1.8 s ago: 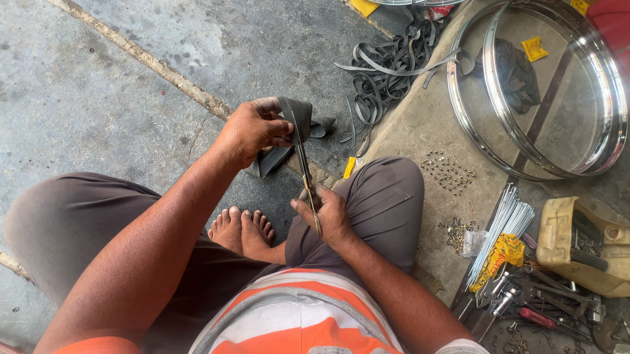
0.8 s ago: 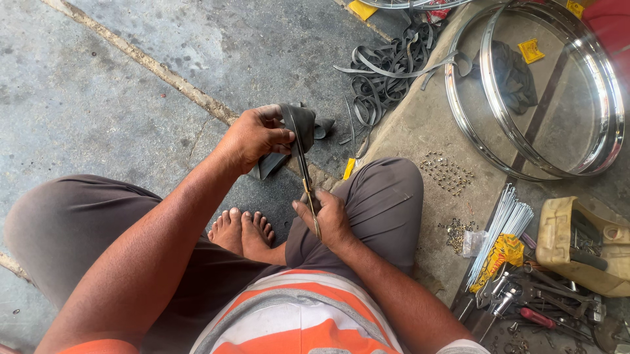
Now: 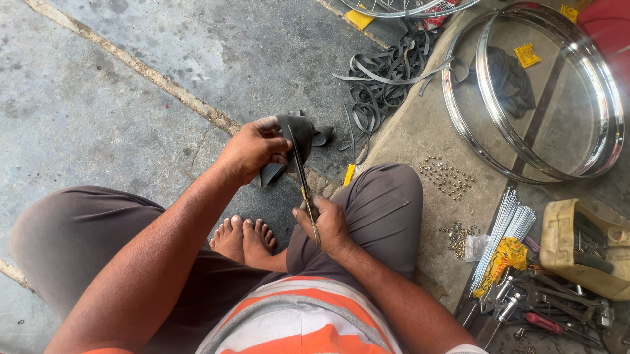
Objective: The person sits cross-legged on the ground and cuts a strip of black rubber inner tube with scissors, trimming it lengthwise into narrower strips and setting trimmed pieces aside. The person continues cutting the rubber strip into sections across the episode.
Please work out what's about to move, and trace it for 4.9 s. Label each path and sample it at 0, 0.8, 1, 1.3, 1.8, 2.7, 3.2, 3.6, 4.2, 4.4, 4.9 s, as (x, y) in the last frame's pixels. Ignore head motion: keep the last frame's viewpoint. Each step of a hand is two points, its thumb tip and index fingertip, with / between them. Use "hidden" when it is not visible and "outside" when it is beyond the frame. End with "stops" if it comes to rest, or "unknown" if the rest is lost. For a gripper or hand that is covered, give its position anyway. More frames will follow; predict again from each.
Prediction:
brass-handled scissors: (304, 191) (302, 191) (301, 191) (303, 190) (303, 191) (301, 192) (303, 192) (295, 195) (262, 186) (258, 185) (287, 195)
wide black rubber inner tube strip: (299, 134) (295, 131) (294, 130) (298, 134) (299, 133) (298, 135) (301, 135) (291, 133) (253, 116) (246, 120) (282, 139)
left hand: (289, 142)/(295, 126) (288, 140)/(293, 130) (285, 136)/(289, 128) (288, 143)/(293, 122) (288, 147)/(293, 123) (288, 139)/(292, 124) (289, 147)/(293, 121) (280, 143)/(285, 124) (233, 130)/(234, 120) (227, 126)/(223, 126) (265, 144)/(271, 130)
right hand: (294, 212)/(304, 213) (292, 212)/(302, 213) (291, 212)/(301, 212) (290, 212)/(300, 211) (293, 212)/(303, 212) (294, 213)/(302, 213) (293, 212)/(302, 213) (285, 214)/(295, 210) (256, 211)/(271, 206) (253, 210)/(266, 204) (275, 215)/(288, 210)

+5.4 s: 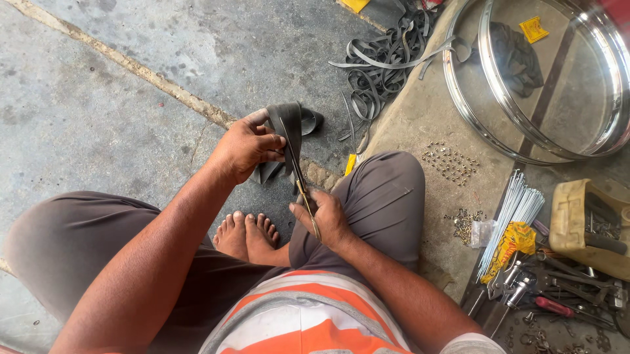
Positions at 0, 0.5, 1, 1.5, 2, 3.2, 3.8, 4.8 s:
wide black rubber inner tube strip: (287, 122) (296, 132) (287, 122) (289, 120) (293, 122) (292, 117) (288, 116) (294, 118)

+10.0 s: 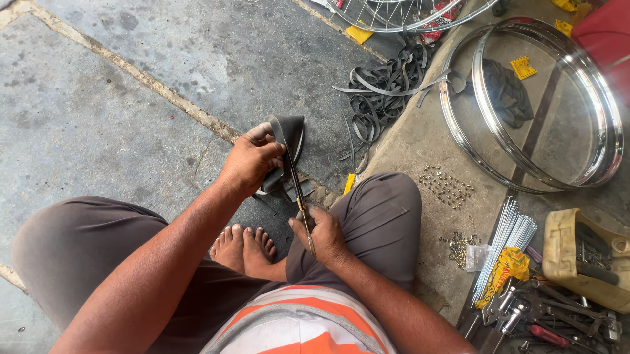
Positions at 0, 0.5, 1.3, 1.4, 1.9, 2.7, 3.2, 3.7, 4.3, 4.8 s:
wide black rubber inner tube strip: (289, 133) (290, 135) (291, 137) (290, 136) (291, 137) (288, 137) (286, 138) (292, 147) (286, 144) (282, 145)
left hand: (283, 150)/(286, 129) (285, 155)/(288, 131) (285, 152)/(288, 134) (283, 149)/(287, 136) (288, 157)/(291, 133) (284, 153)/(286, 132) (288, 159)/(292, 140) (287, 158)/(292, 143) (281, 151)/(283, 143) (277, 150)/(280, 141)

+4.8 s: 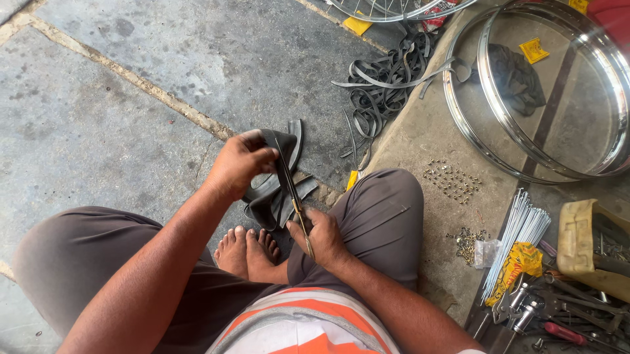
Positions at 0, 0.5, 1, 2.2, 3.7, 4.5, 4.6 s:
brass-handled scissors: (296, 206) (285, 176) (282, 184) (277, 186) stops
wide black rubber inner tube strip: (281, 146) (273, 107) (263, 118) (266, 132) (263, 129) stops
left hand: (276, 151)/(279, 142) (266, 129)/(264, 92) (259, 137)/(258, 109) (259, 146)/(259, 120) (258, 148)/(260, 122) (257, 144)/(258, 123) (252, 138)/(254, 120)
right hand: (288, 225)/(297, 222) (273, 200)/(285, 197) (274, 203)/(282, 201) (267, 208)/(277, 206) stops

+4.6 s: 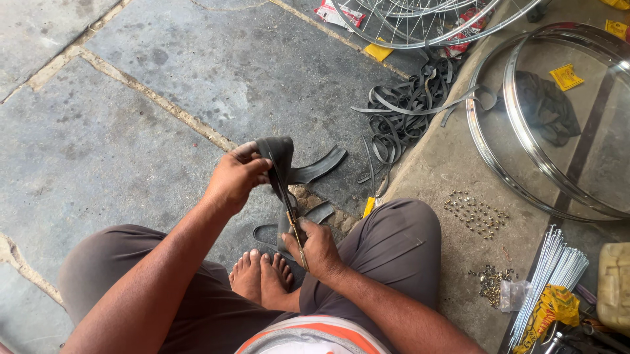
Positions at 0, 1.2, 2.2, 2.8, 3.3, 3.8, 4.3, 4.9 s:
left hand: (269, 164)/(272, 146) (271, 167)/(276, 147) (279, 174)/(281, 144) (276, 170)/(279, 145) (272, 162)/(277, 146) (279, 171)/(283, 146) (278, 173)/(281, 145) (278, 168)/(279, 141)

